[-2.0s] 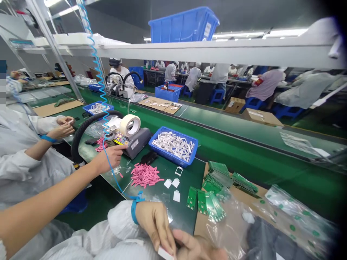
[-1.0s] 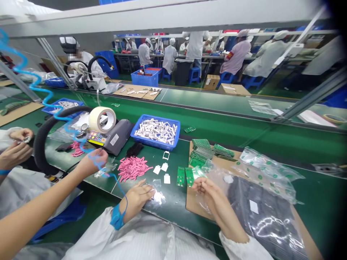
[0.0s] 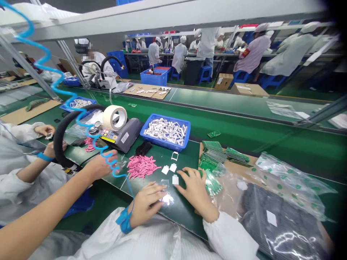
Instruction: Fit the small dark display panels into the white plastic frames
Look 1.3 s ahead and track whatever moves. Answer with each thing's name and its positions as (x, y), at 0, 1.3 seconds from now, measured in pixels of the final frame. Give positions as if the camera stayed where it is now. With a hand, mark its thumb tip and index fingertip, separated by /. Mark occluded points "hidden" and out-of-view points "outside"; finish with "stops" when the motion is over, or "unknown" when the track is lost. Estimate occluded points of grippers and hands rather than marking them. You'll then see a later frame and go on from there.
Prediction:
white plastic frame: (175, 156) (154, 183)
left hand: (162, 203)/(170, 196) (155, 176)/(156, 180)
right hand: (179, 183)/(177, 174) (156, 182)/(153, 185)

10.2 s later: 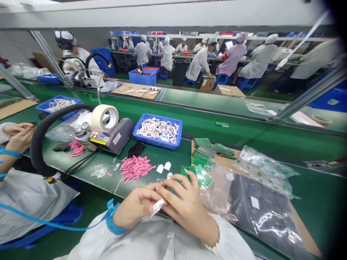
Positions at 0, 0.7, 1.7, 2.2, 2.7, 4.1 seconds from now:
white plastic frame: (157, 207) (147, 205) (161, 218) (157, 211) (134, 187) (167, 194)
small dark display panel: (153, 181) (164, 194) (168, 192) (160, 189) (144, 179) (168, 195)
left hand: (156, 208)/(165, 204) (140, 194)/(157, 203) (158, 233)/(172, 212) (158, 231)/(166, 203) (130, 180)/(146, 181) (158, 189)/(170, 190)
right hand: (159, 198)/(157, 190) (168, 210)/(164, 184) (171, 188)/(172, 192) (166, 185)/(166, 189) (168, 200)/(171, 208) (167, 204)/(167, 187)

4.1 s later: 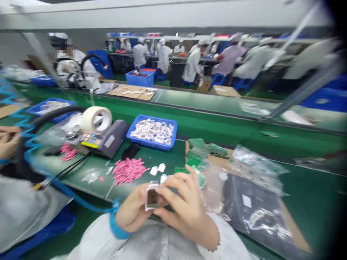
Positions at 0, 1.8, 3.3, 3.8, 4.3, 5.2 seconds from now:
white plastic frame: (152, 196) (140, 192) hidden (143, 199) (134, 186) (141, 199)
small dark display panel: (153, 198) (140, 192) hidden (143, 201) (134, 186) (141, 199)
white tabbed backing sheet: (164, 178) (164, 178) hidden hidden (144, 180) (157, 196)
left hand: (143, 192)/(157, 192) (136, 196)/(147, 186) unknown
right hand: (152, 207)/(153, 190) (162, 191)/(160, 171) unknown

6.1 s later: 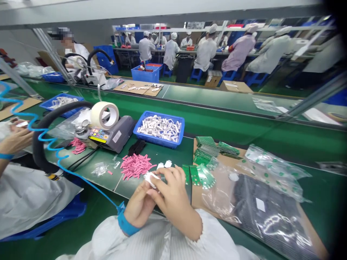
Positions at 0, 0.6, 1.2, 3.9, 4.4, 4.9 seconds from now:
white plastic frame: (151, 180) (138, 175) (133, 180) (63, 186) (67, 176) (85, 192)
white tabbed backing sheet: (152, 178) (138, 173) (133, 178) hidden hidden hidden
left hand: (152, 181)/(157, 178) (137, 173)/(142, 169) (129, 176)/(139, 174) (54, 179)/(59, 177) (63, 165)/(67, 162) (87, 188)/(92, 187)
right hand: (148, 188)/(148, 180) (191, 174)/(188, 171) (156, 159)/(155, 164) unknown

